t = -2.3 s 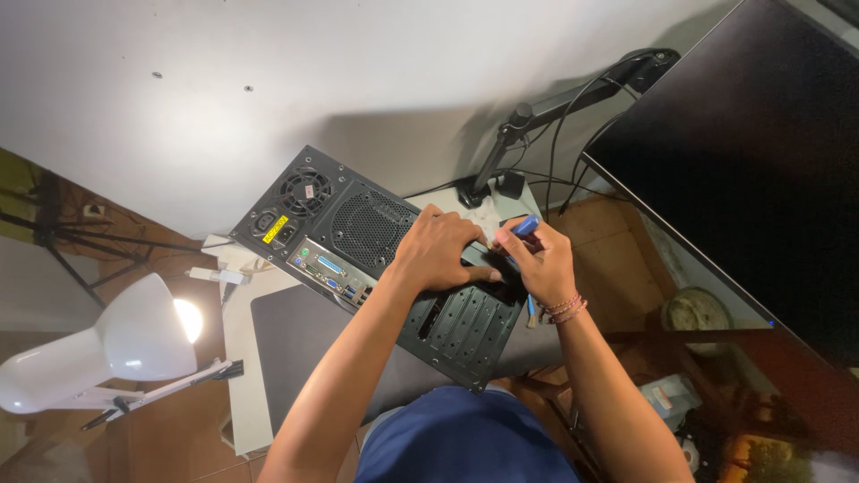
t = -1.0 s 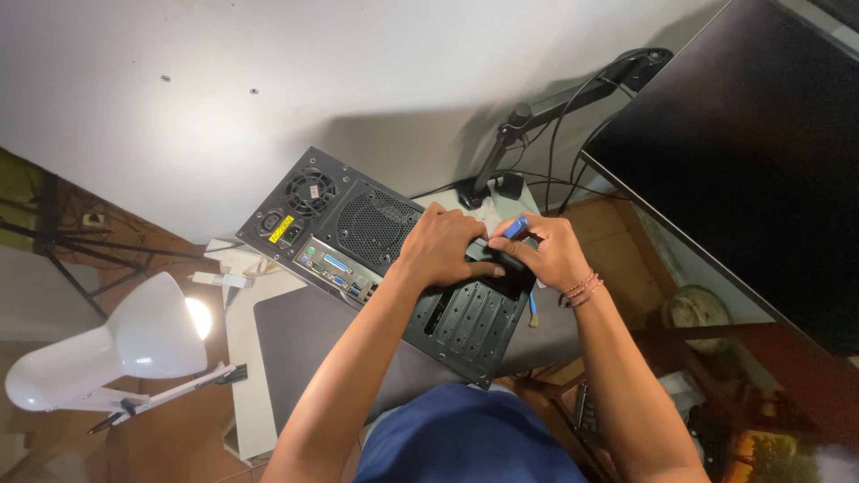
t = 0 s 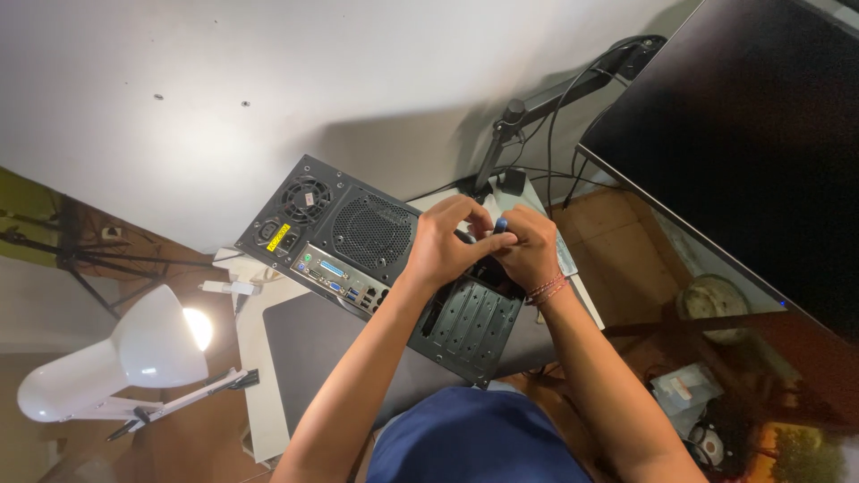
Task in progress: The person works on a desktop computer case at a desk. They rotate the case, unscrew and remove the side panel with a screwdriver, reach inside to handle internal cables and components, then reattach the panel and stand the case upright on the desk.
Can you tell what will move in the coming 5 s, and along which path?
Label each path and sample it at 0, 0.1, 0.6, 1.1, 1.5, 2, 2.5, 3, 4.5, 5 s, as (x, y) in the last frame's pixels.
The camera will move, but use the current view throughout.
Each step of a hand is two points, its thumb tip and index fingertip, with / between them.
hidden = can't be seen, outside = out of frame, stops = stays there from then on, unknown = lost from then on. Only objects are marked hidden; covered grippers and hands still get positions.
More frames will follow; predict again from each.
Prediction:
left hand: (511, 241)/(485, 224) (509, 237)/(485, 225) (499, 232)/(486, 213) (498, 246)/(487, 223) (482, 263)/(484, 240) (492, 271)/(482, 242) (498, 248)/(489, 235) (504, 251)/(497, 234) (500, 270)/(486, 241) (497, 270)/(484, 242)
right hand: (483, 233)/(505, 236) (490, 231)/(509, 233) (535, 226)/(517, 199) (507, 226)/(504, 211) (503, 229)/(503, 214) (489, 223)/(519, 225) (490, 209)/(521, 230) (499, 226)/(504, 218) (497, 244)/(497, 236) (503, 241)/(509, 235)

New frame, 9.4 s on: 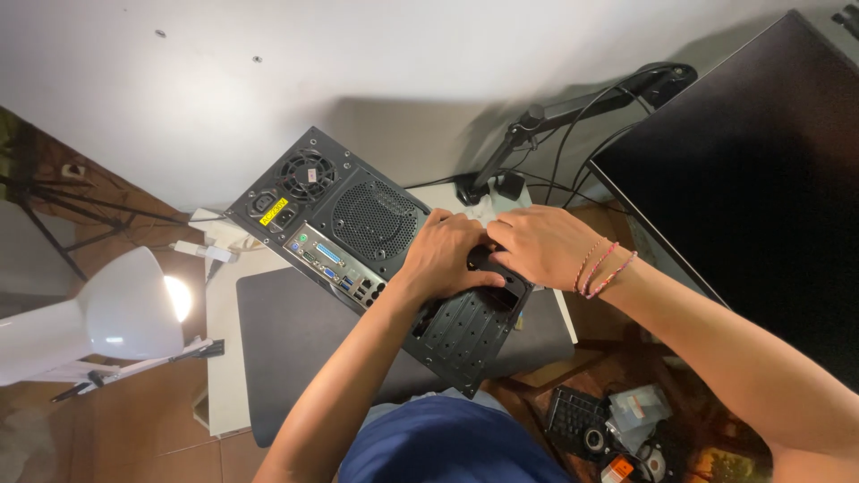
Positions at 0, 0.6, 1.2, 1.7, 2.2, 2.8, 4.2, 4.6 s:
black desktop computer case: (376, 258) (373, 257) (375, 257) (377, 260) (372, 259) (374, 253) (381, 284) (391, 284)
blue-handled screwdriver: hidden (494, 236) (498, 241) hidden hidden (553, 266) (524, 291) (541, 314)
left hand: (499, 286)/(488, 248) (500, 286)/(487, 252) (500, 284)/(488, 253) (500, 287)/(485, 247) (500, 282)/(487, 249) (505, 273)/(490, 252) (364, 302)/(332, 290) (353, 311)/(285, 311)
right hand: (496, 259)/(506, 245) (495, 258)/(521, 248) (495, 254)/(522, 249) (503, 254)/(510, 250) (496, 257)/(519, 250) (567, 256)/(547, 264) (512, 288)/(517, 290) (466, 268)/(443, 237)

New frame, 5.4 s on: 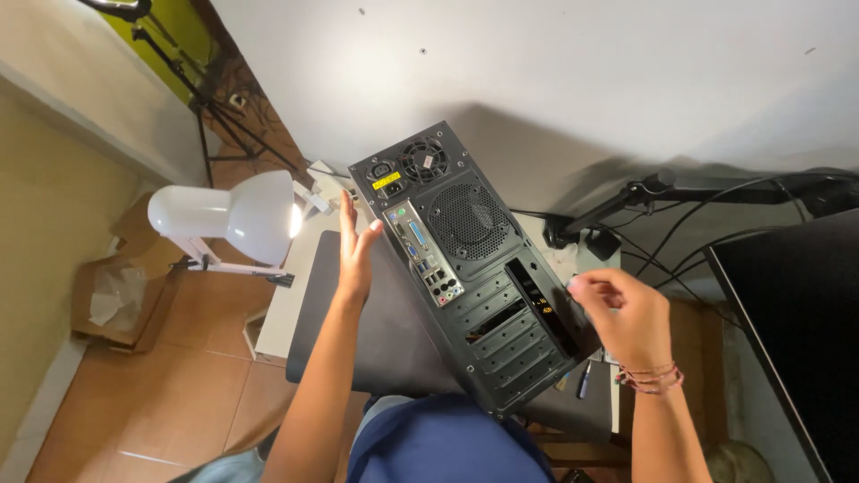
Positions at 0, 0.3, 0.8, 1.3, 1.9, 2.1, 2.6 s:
left hand: (379, 226)/(342, 190) (363, 181)/(356, 167) (372, 185)/(377, 176) (370, 203)/(359, 175) (355, 216)/(348, 191) (366, 266)/(358, 247) (318, 440)/(324, 436)
right hand: (576, 285)/(582, 277) (547, 318)/(571, 294) (543, 315)/(574, 297) (548, 313)/(573, 293) (528, 292)/(561, 269) (582, 292)/(585, 275) (566, 379)/(552, 358)

